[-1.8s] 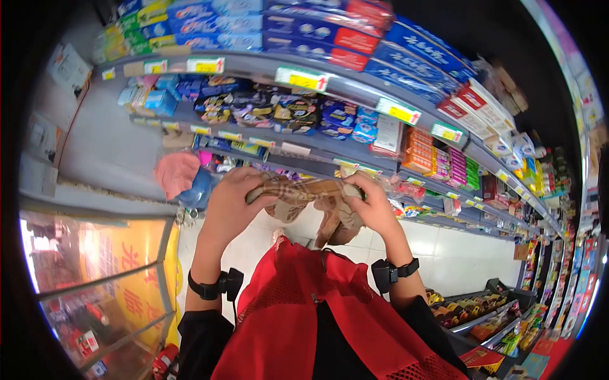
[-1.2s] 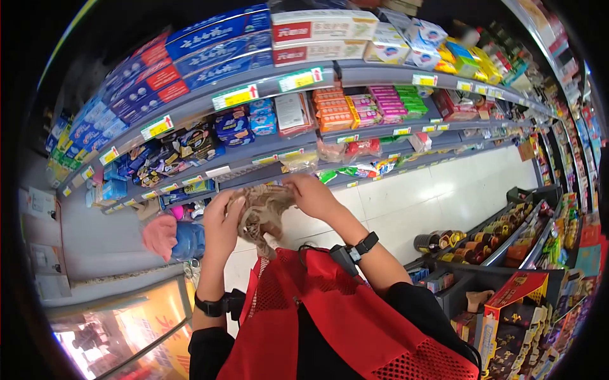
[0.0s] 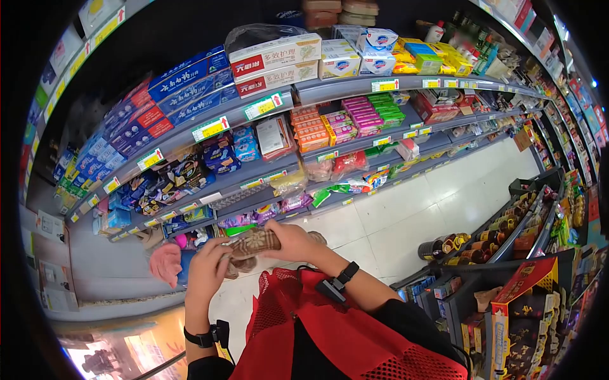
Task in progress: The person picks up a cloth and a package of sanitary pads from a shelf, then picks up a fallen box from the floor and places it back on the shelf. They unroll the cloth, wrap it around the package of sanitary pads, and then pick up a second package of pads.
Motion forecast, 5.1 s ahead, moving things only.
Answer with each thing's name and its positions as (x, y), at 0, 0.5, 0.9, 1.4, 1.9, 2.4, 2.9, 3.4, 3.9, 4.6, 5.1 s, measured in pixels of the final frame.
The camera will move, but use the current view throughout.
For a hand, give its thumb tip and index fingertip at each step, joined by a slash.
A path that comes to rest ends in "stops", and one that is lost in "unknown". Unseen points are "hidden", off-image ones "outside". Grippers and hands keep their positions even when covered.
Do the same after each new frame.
brown teddy-bear patterned cloth: (252, 245) (223, 253) (222, 246) (232, 228) (254, 216) (254, 220) (245, 222) (217, 237) (199, 267) (150, 268) (204, 263)
left hand: (228, 258)/(229, 249) (196, 249)/(197, 241) (202, 242)/(204, 237) (211, 225)/(212, 225) (227, 217)/(226, 216) (230, 221)/(229, 219) (224, 224)/(224, 220) (217, 235)/(213, 229) (157, 275)/(151, 269) (99, 283)/(98, 284) (164, 274)/(159, 273)
right hand: (267, 247)/(272, 231) (259, 237)/(258, 228) (301, 212)/(307, 205) (379, 66)/(394, 65) (387, 68)/(399, 63) (379, 40)/(377, 27) (379, 33)/(387, 17) (236, 241)/(230, 228) (248, 242)/(246, 236) (232, 216)/(232, 211) (241, 223)/(253, 218)

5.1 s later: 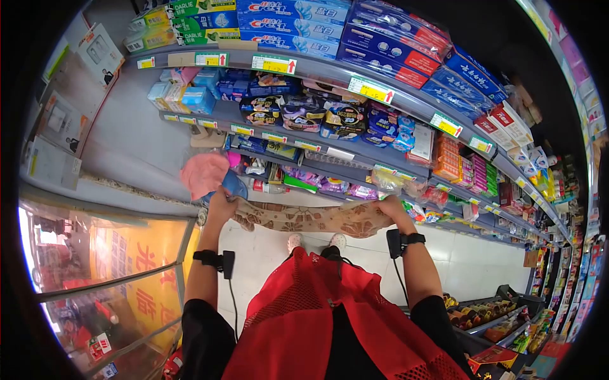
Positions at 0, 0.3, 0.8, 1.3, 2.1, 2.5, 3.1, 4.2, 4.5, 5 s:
brown teddy-bear patterned cloth: (306, 218) (308, 217) (319, 210) (310, 224) (313, 212) (305, 221) (283, 223) (296, 200) (297, 201) (302, 219)
left hand: (236, 200)/(227, 195) (219, 217)/(219, 210) (224, 208)/(221, 212) (292, 218)/(290, 219) (301, 231)/(307, 222) (288, 228)/(297, 222) (271, 228)/(280, 220) (206, 190)/(213, 182) (211, 189)/(222, 181) (216, 194)/(226, 187)
right hand: (373, 203)/(381, 203) (396, 212)/(404, 214) (405, 207)/(410, 207) (338, 219)/(338, 223) (312, 221)/(307, 222) (312, 237)/(308, 239) (289, 240)/(279, 229) (370, 213)/(375, 204) (376, 229)/(370, 220) (378, 244)/(380, 234)

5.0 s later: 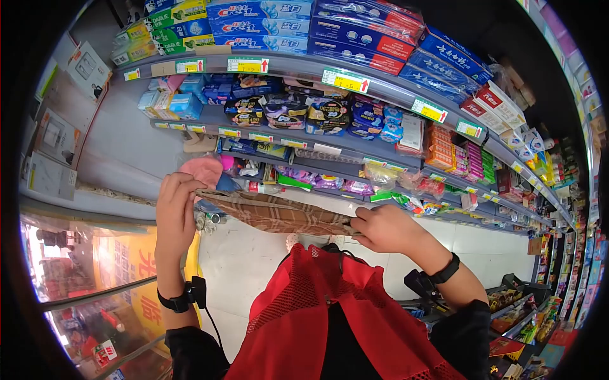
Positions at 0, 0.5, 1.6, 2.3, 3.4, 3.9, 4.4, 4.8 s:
brown teddy-bear patterned cloth: (276, 214) (226, 208) (262, 200) (261, 195) (254, 205) (267, 212) (288, 204) (290, 200)
left hand: (191, 193)/(200, 187) (206, 206)/(211, 193) (220, 190)/(234, 173) (200, 187)/(211, 174) (178, 196)/(184, 189) (205, 209)/(213, 199) (205, 189)/(211, 184) (210, 181)/(216, 176)
right hand: (361, 237)/(362, 227) (317, 226)/(319, 212) (300, 195)/(298, 190) (313, 191)/(307, 185) (329, 201)/(326, 196) (330, 210)/(332, 207) (367, 192)/(365, 190) (373, 190)/(367, 188)

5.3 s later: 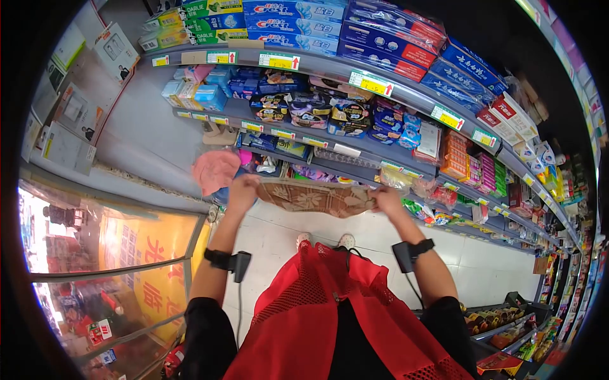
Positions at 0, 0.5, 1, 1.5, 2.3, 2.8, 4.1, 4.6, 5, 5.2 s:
brown teddy-bear patterned cloth: (314, 199) (327, 200) (331, 199) (313, 207) (307, 190) (326, 181) (354, 196) (331, 214) (293, 207) (261, 184)
left hand: (256, 182)/(258, 180) (314, 204)/(317, 197) (315, 217)/(317, 204) (298, 215)/(303, 205) (260, 178)/(260, 163) (292, 177)/(301, 156) (307, 187)/(306, 179) (296, 220)/(304, 200) (273, 198)/(290, 186) (215, 171)/(241, 163)
right hand: (367, 192)/(370, 197) (327, 206)/(323, 209) (323, 208)/(319, 209) (333, 226)/(333, 207) (353, 194)/(359, 179) (360, 187)/(357, 170) (389, 196)/(400, 191) (377, 204)/(356, 184) (311, 182)/(306, 190) (295, 151)/(284, 162)

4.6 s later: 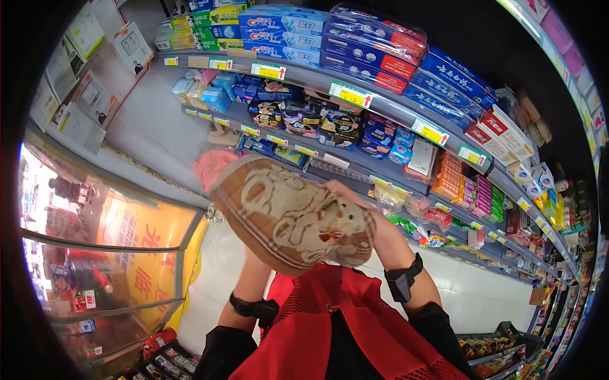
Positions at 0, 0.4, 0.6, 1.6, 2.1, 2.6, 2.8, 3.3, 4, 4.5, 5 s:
brown teddy-bear patterned cloth: (293, 215) (264, 205) (234, 180) (237, 195) (244, 206) (237, 190) (238, 185) (219, 179) (197, 153) (212, 175) (227, 181)
purple and gold sanitary pad package: (333, 103) (333, 103) (333, 103) (333, 103) (338, 97) (344, 114) (357, 128) (281, 175) (239, 183) (259, 220) (279, 206)
left hand: (262, 217)/(274, 200) (246, 195)/(264, 187) (197, 164)/(219, 159) (218, 190)/(230, 180) (230, 206)/(236, 198) (222, 183)/(234, 174) (225, 172)/(241, 164) (243, 149)/(261, 146) (204, 138)/(215, 130) (238, 192)/(251, 165) (247, 191)/(256, 159)
right hand: (333, 209)/(318, 189) (285, 185)/(280, 192) (269, 154)/(260, 163) (350, 111)/(362, 108) (363, 105)/(369, 99) (372, 119)/(386, 114) (378, 143)/(394, 136) (285, 203)/(342, 159) (246, 207)/(262, 155) (242, 213)/(252, 181) (267, 218)/(278, 186)

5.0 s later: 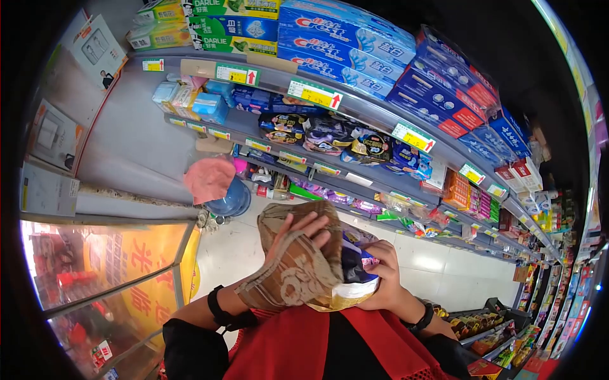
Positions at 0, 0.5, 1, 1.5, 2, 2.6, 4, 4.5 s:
brown teddy-bear patterned cloth: (295, 261) (311, 248) (307, 252) (316, 262) (321, 261) (323, 235) (264, 230) (271, 212)
purple and gold sanitary pad package: (350, 271) (359, 268) (363, 268) (367, 274) (378, 268) (363, 268) (387, 210) (366, 211)
left hand: (325, 270)/(329, 232) (354, 248)/(362, 215) (345, 286)/(351, 211) (344, 255)/(360, 223) (368, 268)/(384, 221) (341, 258)/(354, 219) (301, 228)/(314, 201) (268, 208)/(284, 182)
right hand: (347, 289)/(367, 267) (340, 276)/(359, 244) (353, 287)/(394, 247) (352, 286)/(372, 252) (356, 276)/(385, 243) (356, 282)/(387, 255) (411, 245)/(453, 217) (375, 256)/(429, 232)

